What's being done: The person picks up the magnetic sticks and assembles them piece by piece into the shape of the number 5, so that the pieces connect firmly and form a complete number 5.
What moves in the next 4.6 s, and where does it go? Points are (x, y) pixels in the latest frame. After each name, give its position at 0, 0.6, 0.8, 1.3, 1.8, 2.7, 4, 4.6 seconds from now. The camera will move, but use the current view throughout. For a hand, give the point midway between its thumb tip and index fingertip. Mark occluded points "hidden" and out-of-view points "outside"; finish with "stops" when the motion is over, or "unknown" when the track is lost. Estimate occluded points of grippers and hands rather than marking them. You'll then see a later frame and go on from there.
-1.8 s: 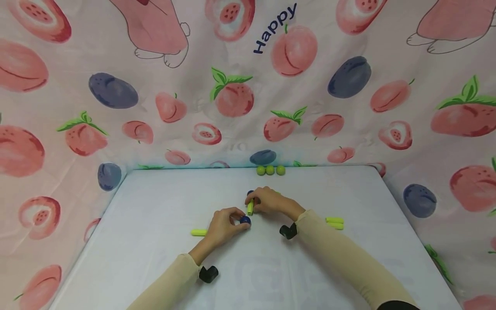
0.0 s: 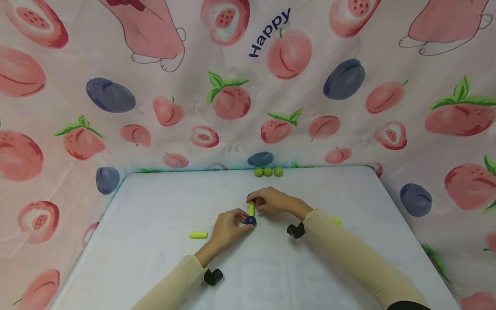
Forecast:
yellow magnetic stick: (336, 220) (336, 220) (336, 220) (336, 220) (331, 220) (330, 217) (309, 209) (288, 212)
right hand: (254, 206) (290, 202) (305, 206) (325, 218) (328, 220) (327, 217) (307, 209) (286, 211)

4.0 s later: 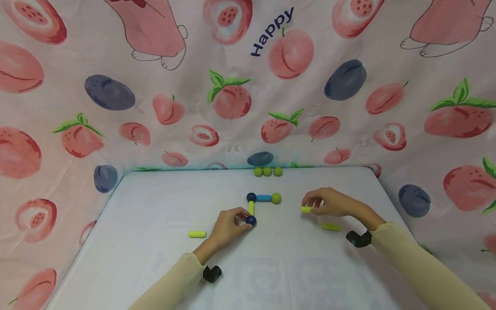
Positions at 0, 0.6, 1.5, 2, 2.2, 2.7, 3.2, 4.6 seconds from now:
yellow magnetic stick: (309, 209) (288, 212) (267, 220) stops
right hand: (307, 209) (286, 211) (267, 220) (265, 220) (265, 220) (268, 216) (278, 204) (280, 170)

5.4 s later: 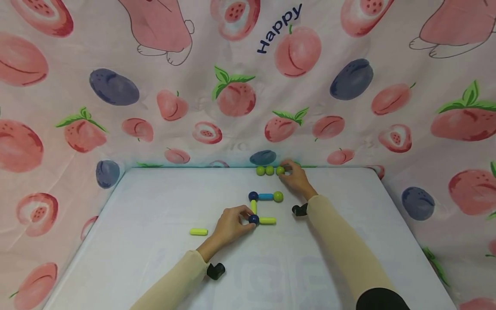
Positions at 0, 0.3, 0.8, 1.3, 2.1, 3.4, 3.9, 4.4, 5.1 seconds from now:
dark blue magnetic ball: (253, 220) (253, 220) (254, 220) (254, 220) (254, 220) (254, 219) (254, 219) (256, 216) (255, 207)
yellow magnetic stick: (253, 208) (253, 208) (253, 208) (253, 208) (253, 208) (253, 208) (253, 208) (255, 204) (255, 196)
dark blue magnetic ball: (253, 196) (253, 196) (253, 196) (253, 196) (253, 196) (253, 196) (253, 196) (254, 193) (254, 186)
light blue magnetic stick: (266, 196) (266, 196) (266, 196) (266, 196) (266, 196) (266, 196) (266, 196) (267, 194) (266, 186)
green magnetic ball: (278, 196) (278, 196) (278, 196) (278, 196) (278, 196) (278, 196) (278, 196) (279, 193) (279, 186)
yellow magnetic stick: (267, 220) (267, 220) (267, 220) (267, 220) (267, 220) (267, 220) (267, 220) (269, 217) (268, 208)
green magnetic ball: (280, 171) (280, 170) (286, 172) (296, 183) (291, 208) (282, 220) (282, 219) (282, 217) (282, 208)
left hand: (255, 219) (255, 220) (255, 220) (255, 220) (256, 220) (256, 219) (256, 219) (257, 216) (257, 207)
right hand: (281, 171) (281, 171) (287, 173) (297, 184) (292, 208) (282, 220) (282, 220) (294, 215) (320, 220)

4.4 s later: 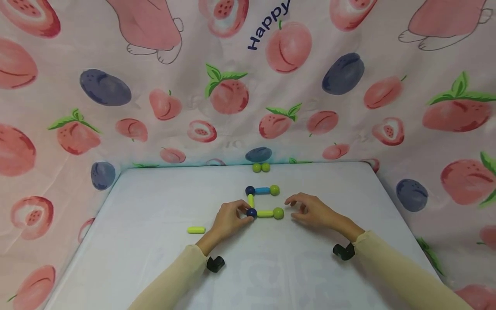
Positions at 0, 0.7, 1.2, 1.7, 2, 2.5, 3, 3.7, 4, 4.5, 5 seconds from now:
dark blue magnetic ball: (252, 213) (252, 204) (252, 199) stops
yellow magnetic stick: (251, 201) (251, 193) (252, 188) stops
dark blue magnetic ball: (250, 190) (250, 183) (252, 179) stops
light blue magnetic stick: (263, 190) (262, 183) (263, 180) stops
green magnetic ball: (274, 189) (274, 182) (276, 179) stops
yellow magnetic stick: (265, 214) (264, 205) (266, 200) stops
green magnetic ball: (278, 213) (277, 204) (278, 200) stops
yellow magnetic stick: (327, 222) (327, 222) (327, 222) (328, 221) (327, 220) (325, 218) (315, 211) (293, 210) (286, 209) (281, 209) (280, 208)
left hand: (253, 213) (253, 204) (254, 199) stops
right hand: (290, 210) (316, 215) (324, 221) (324, 222) (324, 222) (323, 217) (315, 211) (293, 211) (286, 209) (281, 209) (280, 208)

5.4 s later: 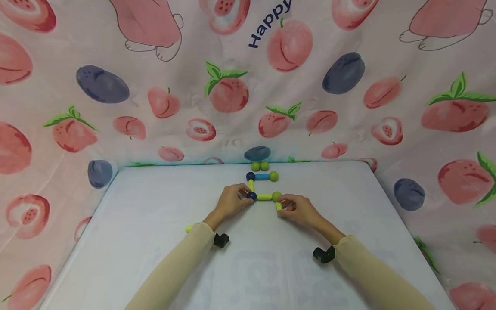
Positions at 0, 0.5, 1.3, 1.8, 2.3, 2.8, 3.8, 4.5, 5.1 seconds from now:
right hand: (278, 208) (278, 209) (278, 209) (281, 203) (277, 179) (269, 166) stops

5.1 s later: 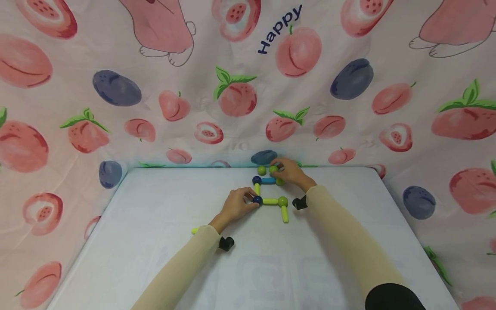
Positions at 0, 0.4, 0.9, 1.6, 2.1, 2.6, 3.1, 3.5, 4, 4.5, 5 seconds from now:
green magnetic ball: (274, 170) (279, 172) (292, 193) (289, 227) (289, 228) (289, 227) (292, 229) stops
left hand: (259, 201) (259, 201) (259, 201) (258, 201) (258, 201) (259, 199) (272, 200) (282, 209) (288, 217) stops
right hand: (273, 170) (279, 173) (292, 194) (289, 227) (288, 228) (291, 228) (293, 230) stops

